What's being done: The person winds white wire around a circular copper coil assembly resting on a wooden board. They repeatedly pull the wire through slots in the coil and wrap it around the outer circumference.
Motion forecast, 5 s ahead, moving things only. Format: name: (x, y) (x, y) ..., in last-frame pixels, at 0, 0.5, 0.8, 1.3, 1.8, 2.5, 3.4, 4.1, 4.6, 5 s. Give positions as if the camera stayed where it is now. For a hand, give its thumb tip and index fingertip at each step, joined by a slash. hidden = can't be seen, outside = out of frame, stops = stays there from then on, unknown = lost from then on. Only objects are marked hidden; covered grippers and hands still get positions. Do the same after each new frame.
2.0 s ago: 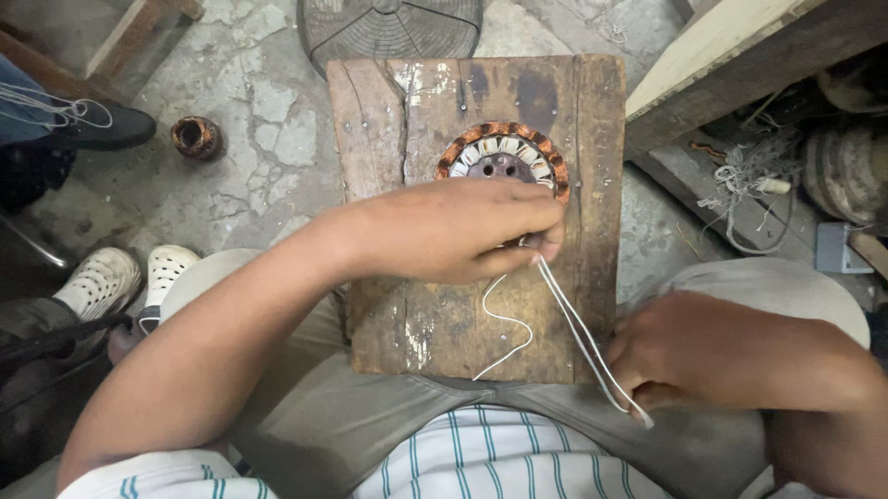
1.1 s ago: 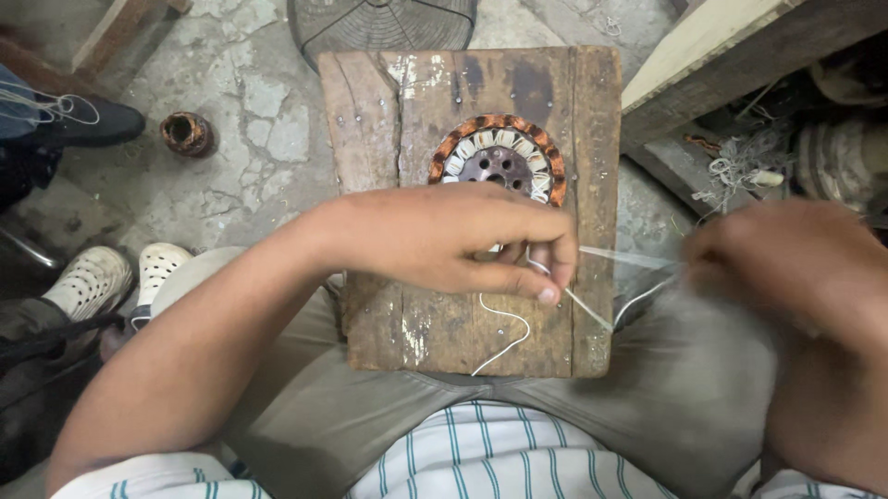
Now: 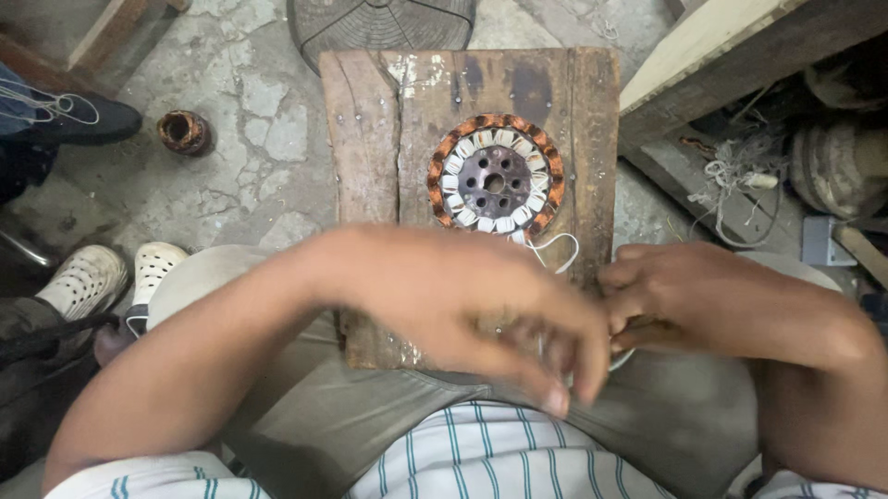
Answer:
white wire: (558, 266) (570, 285) (568, 321) (566, 364) (559, 353) (579, 349) (571, 324) (576, 318) (576, 326) (578, 328)
left hand: (541, 415)/(565, 402) (537, 488)/(563, 484) (509, 404)/(545, 385) (540, 335)/(581, 319) (567, 294)/(580, 282) (556, 251)/(561, 227) (541, 226)/(528, 204) (533, 230)/(537, 221) (521, 251)/(540, 222) (524, 251)/(539, 217)
right hand: (633, 357)/(621, 346) (631, 268)/(642, 235) (580, 283)/(577, 248) (618, 429)/(618, 418) (552, 290)/(564, 264) (619, 383)/(630, 367) (554, 291)/(571, 285) (614, 378)/(650, 370) (638, 399)/(663, 389) (635, 409)/(658, 397)

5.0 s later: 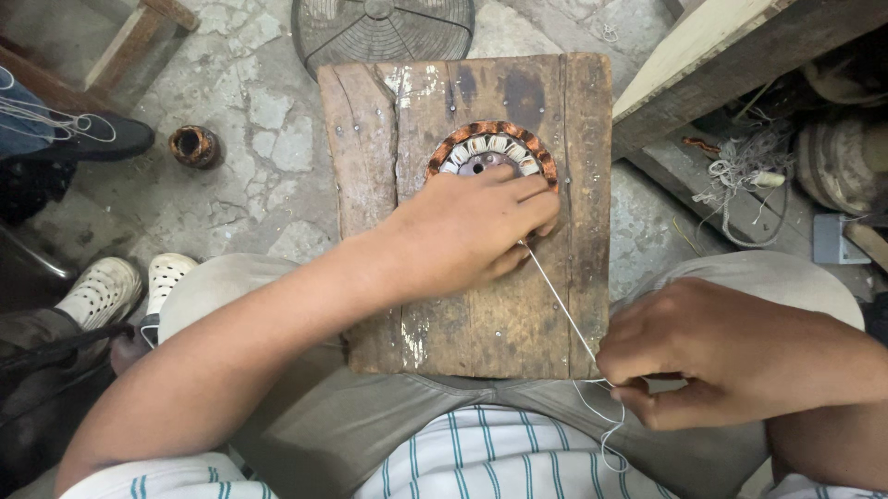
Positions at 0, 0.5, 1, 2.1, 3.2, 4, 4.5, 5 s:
white wire: (576, 330) (590, 329) (609, 286) (561, 319) (459, 111) (353, 41) (270, 57) (568, 112)
left hand: (521, 254)/(535, 221) (520, 257)/(538, 223) (531, 245)/(540, 209) (514, 264)/(527, 232) outside (138, 8)/(160, 24) (186, 43)/(195, 51) (346, 32)/(342, 17)
right hand: (633, 410)/(656, 398) (659, 400)/(692, 381) (644, 329)/(683, 337) (616, 398)/(666, 381) (841, 360)/(791, 382) (763, 88)/(744, 101) (727, 70)/(719, 72) (571, 207)/(566, 197)

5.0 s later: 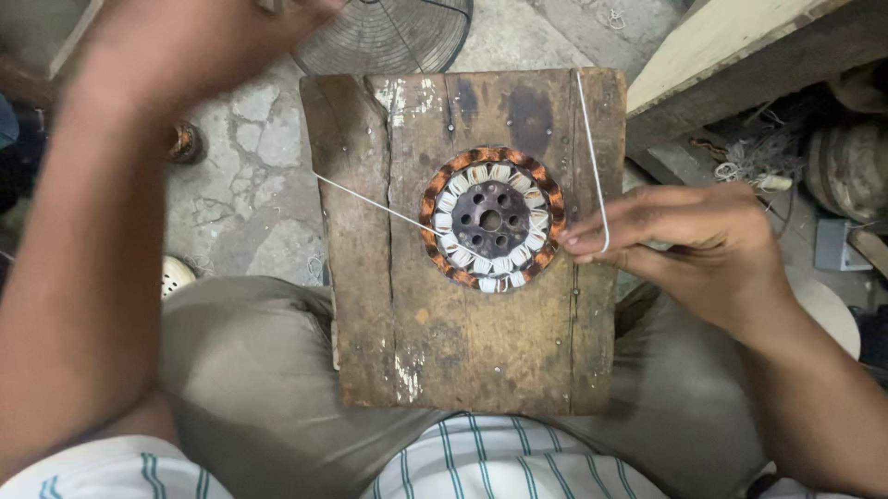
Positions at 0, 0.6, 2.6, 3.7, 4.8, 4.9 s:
white wire: (592, 152) (591, 170) (483, 152) (482, 148) (550, 208) (549, 208)
left hand: (343, 50)/(339, 31) (538, 220)/(562, 180) unknown
right hand: (592, 254)/(588, 245) (586, 270)/(581, 261) (585, 273)/(577, 268) (558, 261)/(550, 246) (537, 307)/(561, 295) (537, 307)/(554, 295)

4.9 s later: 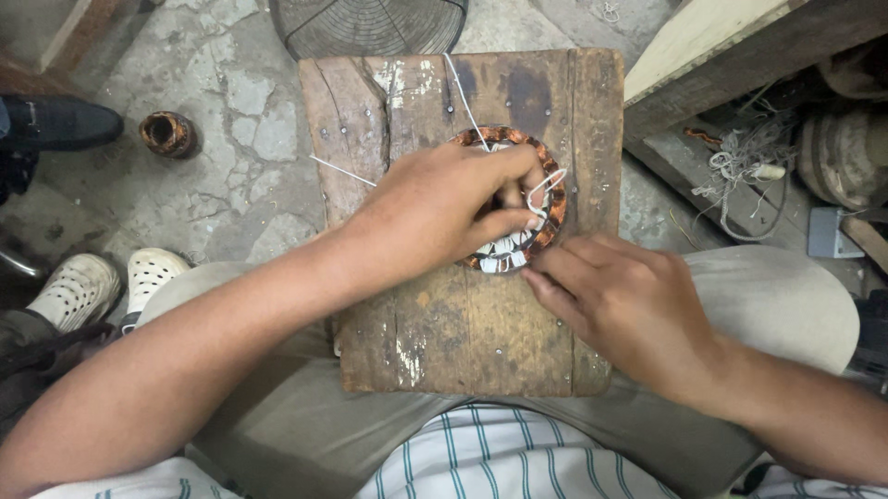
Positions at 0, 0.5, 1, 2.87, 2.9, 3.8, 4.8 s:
white wire: (544, 187) (536, 191) (476, 119) (407, 139) (408, 145) (468, 162) (482, 152)
left hand: (533, 220)/(524, 198) (528, 220)/(510, 198) (540, 200)/(529, 191) unknown
right hand: (533, 287)/(549, 275) (534, 283)/(553, 273) (564, 343)/(569, 327) (724, 279)/(718, 263) (735, 266)/(731, 251) (598, 366)/(601, 353) (553, 364)/(565, 357)

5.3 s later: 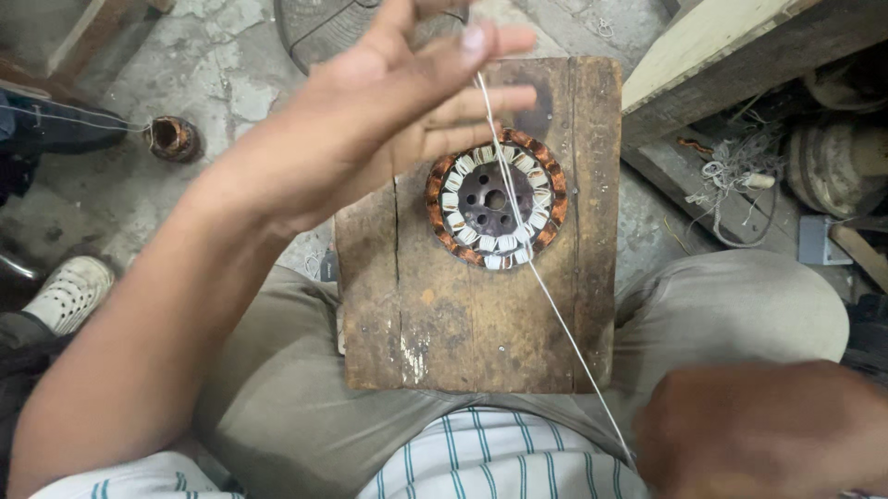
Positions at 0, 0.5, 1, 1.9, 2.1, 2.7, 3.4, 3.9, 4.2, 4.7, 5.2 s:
white wire: (527, 256) (542, 289) (539, 300) (534, 303) (540, 321) (542, 328) (554, 336) (585, 237) (509, 170) (520, 223) (645, 230)
left hand: (465, 55)/outside (491, 58)/(500, 6) (521, 124)/(514, 122) (517, 174)/(510, 158) (528, 227)/(542, 206) (498, 242)/(533, 242) (517, 288)/(536, 251) (514, 133)/(500, 128) outside (223, 63)/(213, 57) (603, 295)/(582, 255)
right hand: (670, 488)/(676, 474) (531, 287)/(549, 286) outside/(653, 475) (538, 320)/(559, 323) (561, 380)/(578, 372) (585, 456)/(595, 436) (623, 467)/(656, 439) (639, 348)/(643, 354) (670, 381)/(670, 395) outside (688, 267)/(649, 289)

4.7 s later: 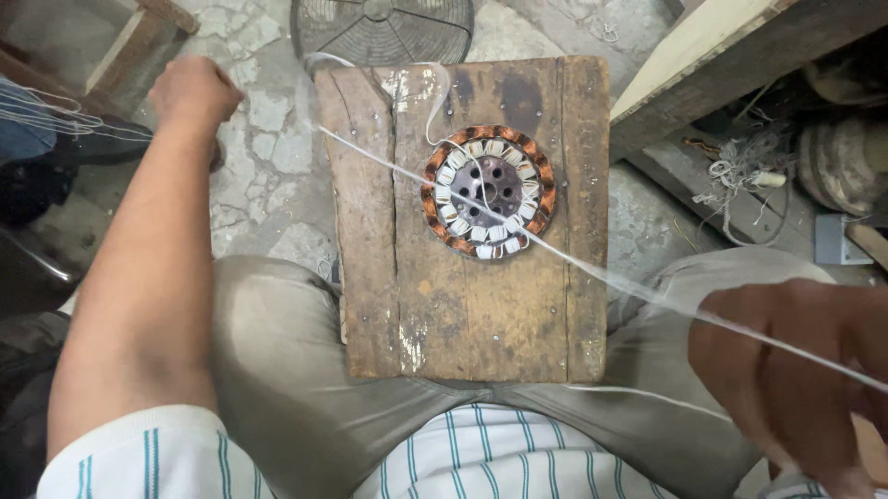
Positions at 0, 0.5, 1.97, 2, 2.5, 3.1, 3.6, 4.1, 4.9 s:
white wire: (513, 229) (624, 230) (557, 175) (557, 175) (559, 181) (532, 176) (556, 179) (547, 184) (546, 208)
left hand: (238, 89)/(230, 84) (585, 293)/(567, 256) (504, 228)/(510, 226) (505, 229)/(510, 224) (481, 210)/(500, 199) (508, 285)/(497, 266) (487, 207)/(506, 194) (485, 199)/(511, 185) (486, 200)/(509, 186)
right hand: (881, 458)/(858, 474) (666, 264)/(632, 287) (591, 217)/(567, 202) (592, 218)/(568, 204) (578, 235)/(562, 236) (568, 241)/(541, 218) (559, 230)/(563, 215) (538, 231)/(544, 221) (536, 246)/(558, 246)

